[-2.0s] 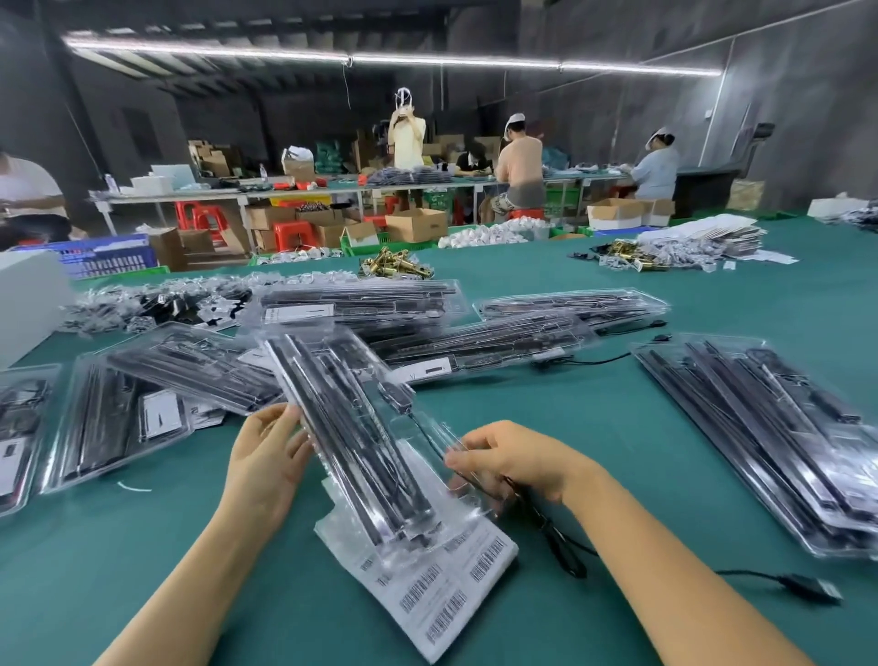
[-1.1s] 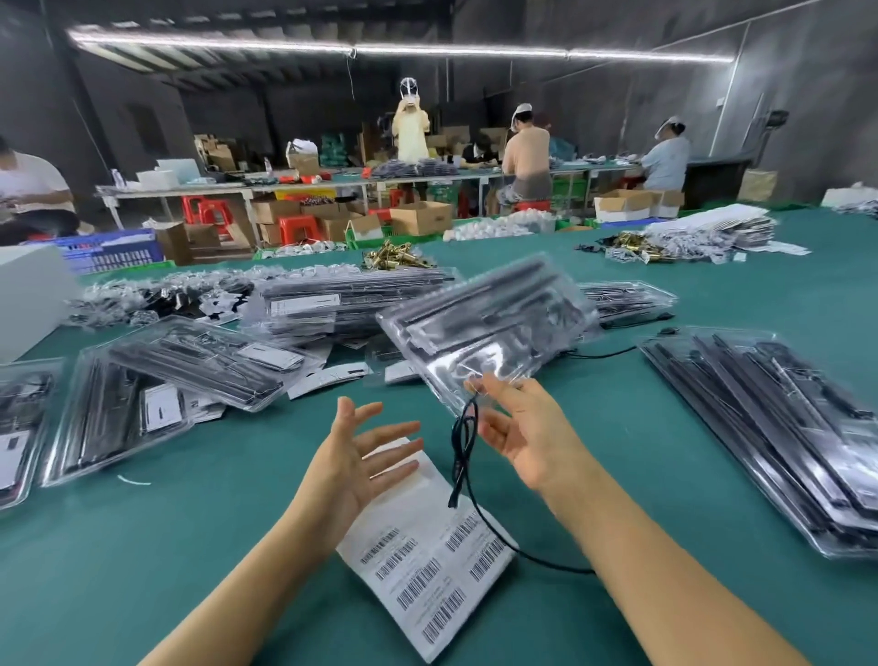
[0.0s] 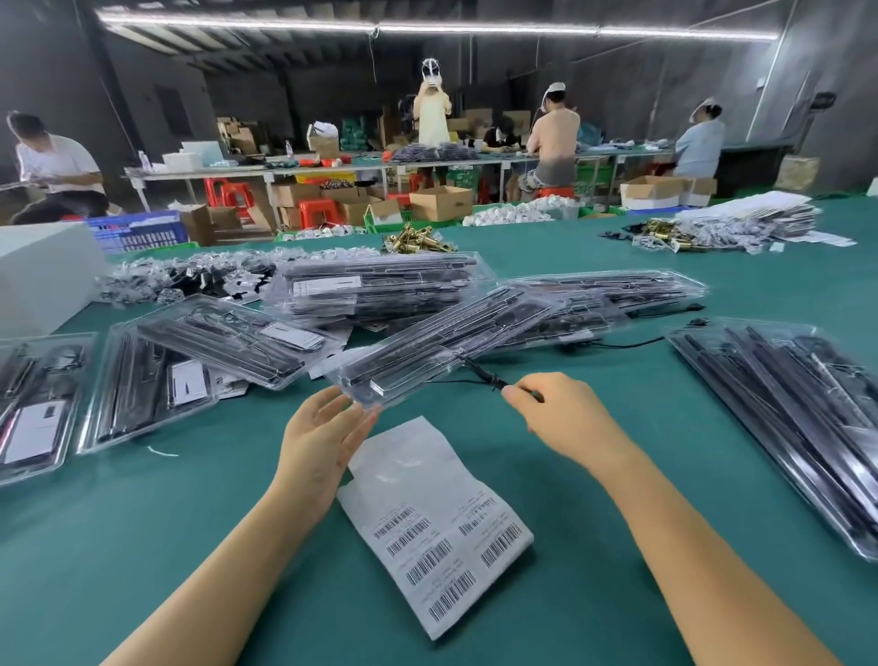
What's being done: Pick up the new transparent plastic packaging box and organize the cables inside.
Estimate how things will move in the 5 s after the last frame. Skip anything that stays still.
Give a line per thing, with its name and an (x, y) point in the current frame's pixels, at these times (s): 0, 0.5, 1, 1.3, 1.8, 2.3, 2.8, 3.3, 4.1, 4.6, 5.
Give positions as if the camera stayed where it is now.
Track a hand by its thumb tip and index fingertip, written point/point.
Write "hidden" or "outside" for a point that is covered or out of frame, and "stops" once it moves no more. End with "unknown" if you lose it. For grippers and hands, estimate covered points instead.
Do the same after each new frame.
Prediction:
black coiled USB cable: (491, 380) (455, 390) (433, 420) (430, 417) (415, 395) (389, 406) (376, 393) (363, 408) (366, 402) (378, 395) (382, 397)
left hand: (359, 407)/(347, 387) (407, 413)/(407, 364) (410, 419)/(408, 405) (406, 410)/(407, 414) (397, 392)/(402, 404) (379, 384)/(401, 387) (367, 393)/(386, 398) (375, 402)/(382, 410) (353, 387)/(367, 382) (377, 396)/(382, 394) (379, 399)/(391, 386)
right hand: (506, 387)/(527, 415) (484, 391)/(482, 404) (452, 403)/(447, 409) (457, 397)/(453, 406) (451, 388)/(443, 389) (414, 397)/(405, 395) (379, 411)/(390, 387) (377, 442)/(388, 404) (410, 442)/(423, 441) (418, 450)/(440, 443) (410, 462)/(429, 456)

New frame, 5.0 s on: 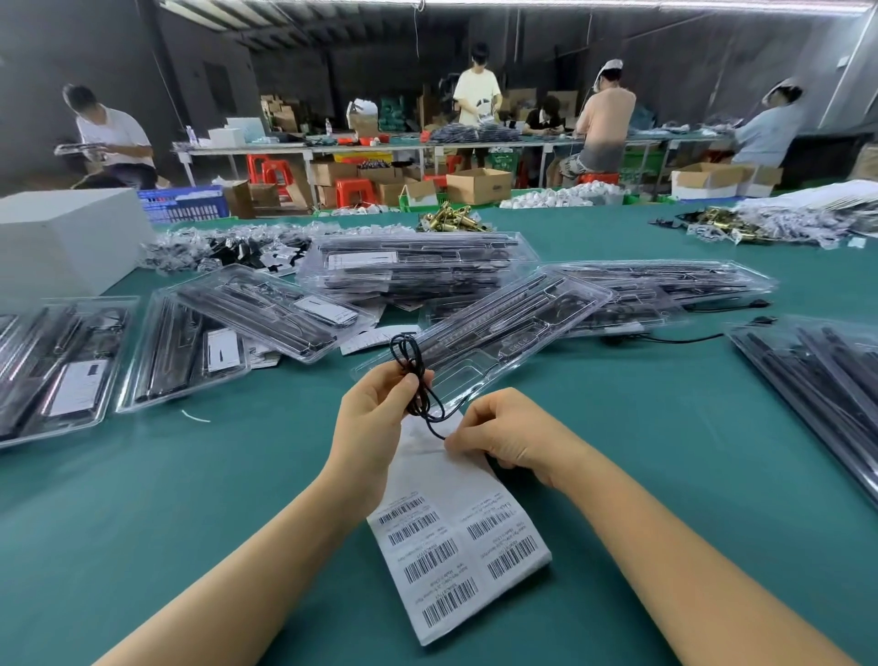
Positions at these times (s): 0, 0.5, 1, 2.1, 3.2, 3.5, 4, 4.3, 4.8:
black coiled USB cable: (416, 378) (428, 379) (441, 382) (477, 379) (489, 399) (485, 397) (491, 411) (494, 401) (500, 413)
left hand: (413, 379)/(426, 366) (420, 375)/(441, 365) (434, 383)/(432, 378) (430, 381)/(448, 365) (453, 391)/(469, 413) (456, 387)/(474, 412) (477, 405)/(501, 420) (488, 415)/(489, 437) (455, 398)/(455, 408)
right hand: (441, 447)/(462, 442) (451, 414)/(470, 410) (444, 390)/(450, 389) (480, 357)/(491, 376) (487, 380)/(506, 391) (480, 376)/(495, 385) (483, 378)/(501, 408) (484, 385)/(493, 406) (484, 403)/(494, 408)

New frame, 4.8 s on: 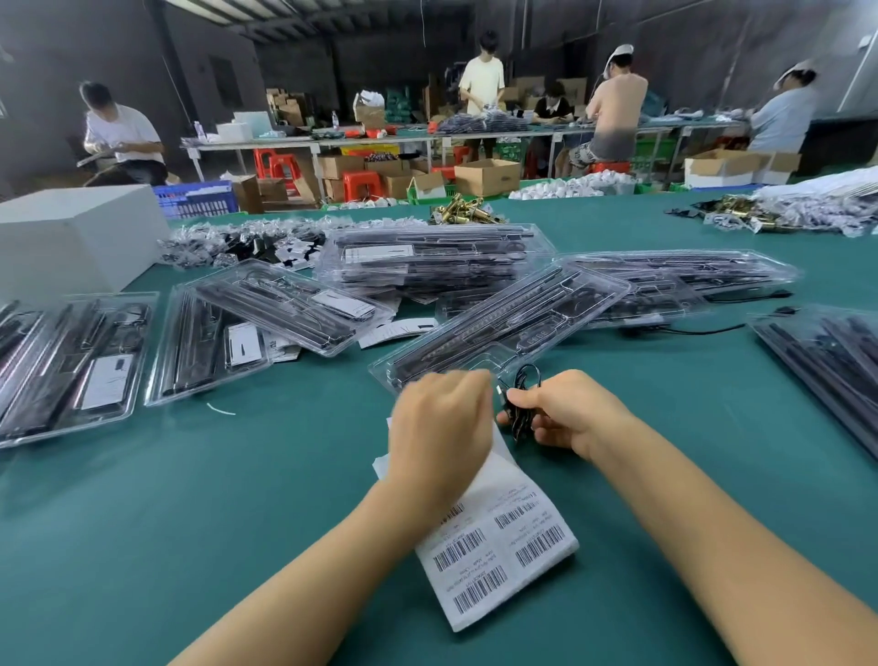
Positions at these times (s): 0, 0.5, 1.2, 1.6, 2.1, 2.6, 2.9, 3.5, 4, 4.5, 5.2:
clear plastic blister package with black rods: (503, 331) (503, 331) (510, 333) (524, 334) (528, 340) (526, 342) (525, 343) (516, 345) stops
left hand: (479, 391)/(478, 400) (453, 405)/(445, 381) (440, 421)/(427, 423) (470, 377)/(450, 398) (476, 377)/(462, 409) (486, 386)/(466, 416) (492, 389)/(471, 409) (528, 490)/(516, 500) (580, 509)/(540, 411) (572, 504)/(530, 414) (564, 504)/(527, 420)
right hand: (505, 396)/(516, 401) (510, 393)/(514, 399) (515, 389)/(516, 395) (520, 381)/(533, 384) (531, 369)/(546, 379) (523, 372)/(557, 380) (524, 371)/(547, 391) (522, 375)/(563, 375) (520, 372)/(564, 374) (543, 374)/(542, 378) (539, 375)/(543, 367)

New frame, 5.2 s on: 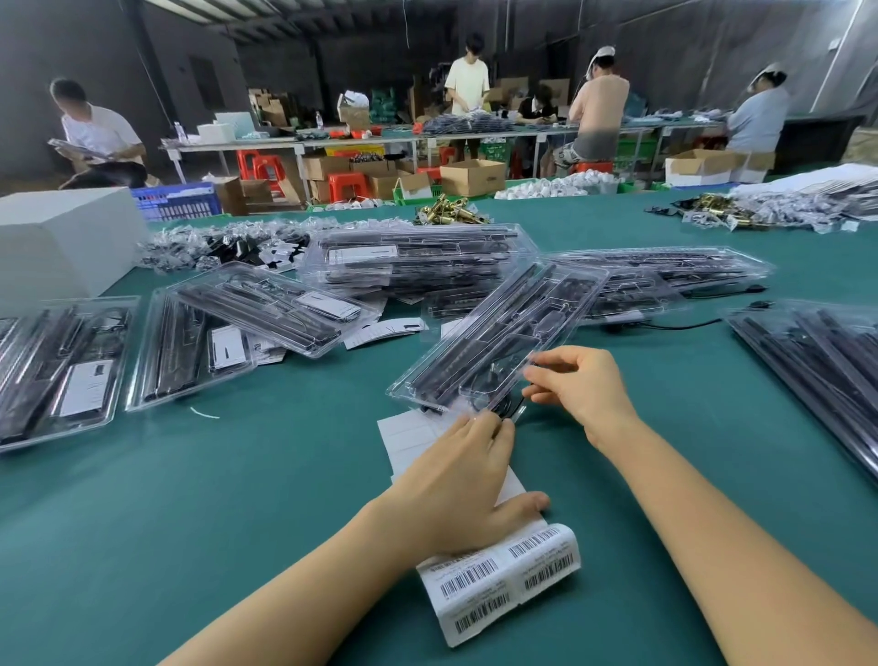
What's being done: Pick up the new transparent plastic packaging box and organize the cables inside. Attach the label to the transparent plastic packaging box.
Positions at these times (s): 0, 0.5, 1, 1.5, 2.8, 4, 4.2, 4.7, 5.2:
small white label card: (386, 331) (386, 331) (386, 331) (386, 331) (386, 331) (373, 348) (374, 359) (381, 356) (519, 271)
left hand: (548, 496)/(511, 416) (547, 490)/(508, 404) (549, 487)/(507, 413) (544, 483)/(503, 403) (532, 466)/(508, 399) (505, 438)/(483, 453) (507, 440)/(488, 451) (514, 449)/(499, 438) (522, 456)/(512, 394)
right hand: (523, 372)/(526, 363) (526, 369)/(531, 381) (526, 368)/(532, 380) (518, 367)/(530, 393) (527, 359)/(531, 372) (378, 357)/(394, 348) (364, 370)/(384, 348) (371, 355)/(383, 342) (519, 259)/(522, 259)

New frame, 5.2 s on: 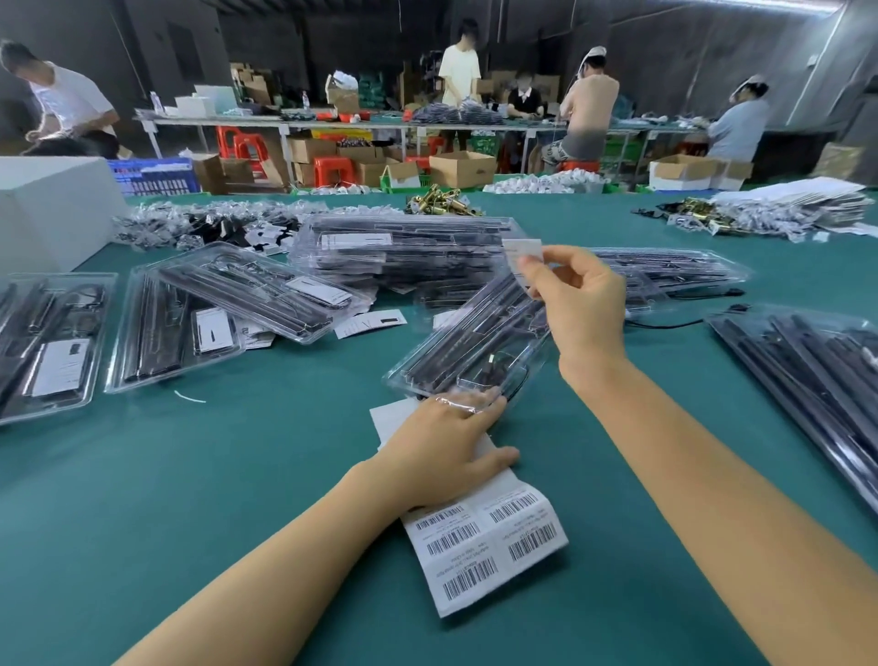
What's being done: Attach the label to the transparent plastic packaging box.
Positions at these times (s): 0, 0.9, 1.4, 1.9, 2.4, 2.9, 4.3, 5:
clear plastic blister package with black rods: (487, 336) (500, 330) (498, 330) (498, 331) (498, 333) (497, 332) (502, 338) (509, 342)
small white label card: (525, 264) (513, 380) (499, 378) (499, 379) (498, 379) (498, 380) (505, 384) (513, 382)
left hand: (516, 447)/(506, 386) (521, 449)/(502, 405) (524, 460)/(499, 409) (524, 460)/(502, 407) (523, 461)/(486, 431) (524, 459)/(491, 423) (458, 424)/(463, 427) (477, 430)/(473, 439)
right hand: (522, 252)/(526, 253) (519, 383)/(525, 369) (503, 380)/(510, 366) (501, 381)/(507, 375) (489, 388)/(501, 398) (489, 397)/(479, 382) (496, 399)/(505, 374) (531, 373)/(539, 392)

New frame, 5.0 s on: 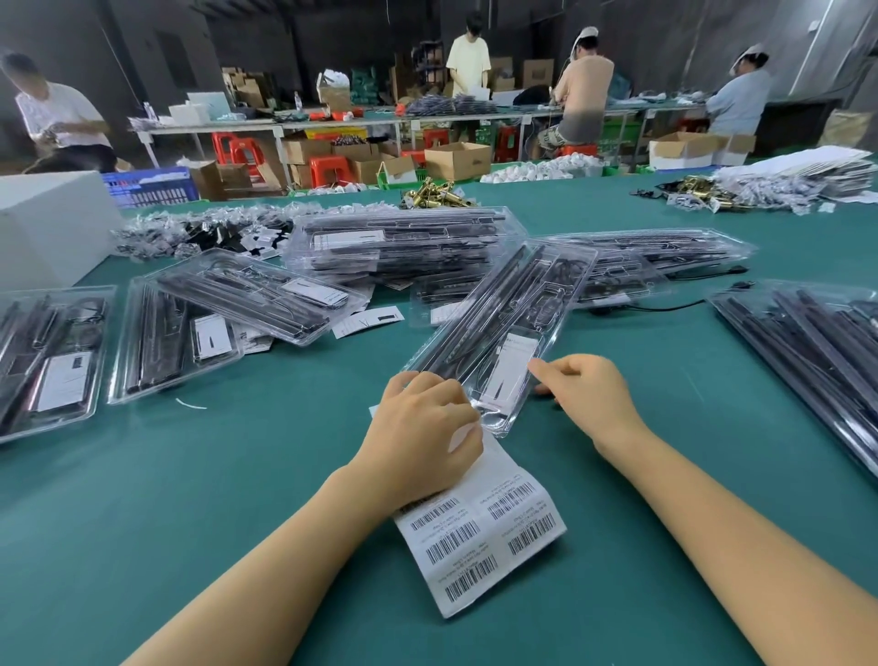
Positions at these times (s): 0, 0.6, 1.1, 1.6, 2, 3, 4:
clear plastic blister package with black rods: (503, 332) (517, 325) (521, 323) (524, 292) (534, 313) stops
small white label card: (508, 372) (538, 364) (543, 356) (547, 331) (518, 357) (504, 362) (498, 364)
left hand: (474, 422)/(472, 431) (510, 444)/(517, 407) (504, 440)/(510, 387) (502, 415)/(476, 433) (462, 368)/(462, 388) (461, 388)/(470, 408) (449, 386)/(458, 395)
right hand: (527, 363)/(537, 381) (534, 364)/(540, 368) (538, 359)/(535, 356) (538, 333)/(537, 329) (511, 356)/(521, 355) (495, 364)/(508, 358) (493, 366)/(503, 358)

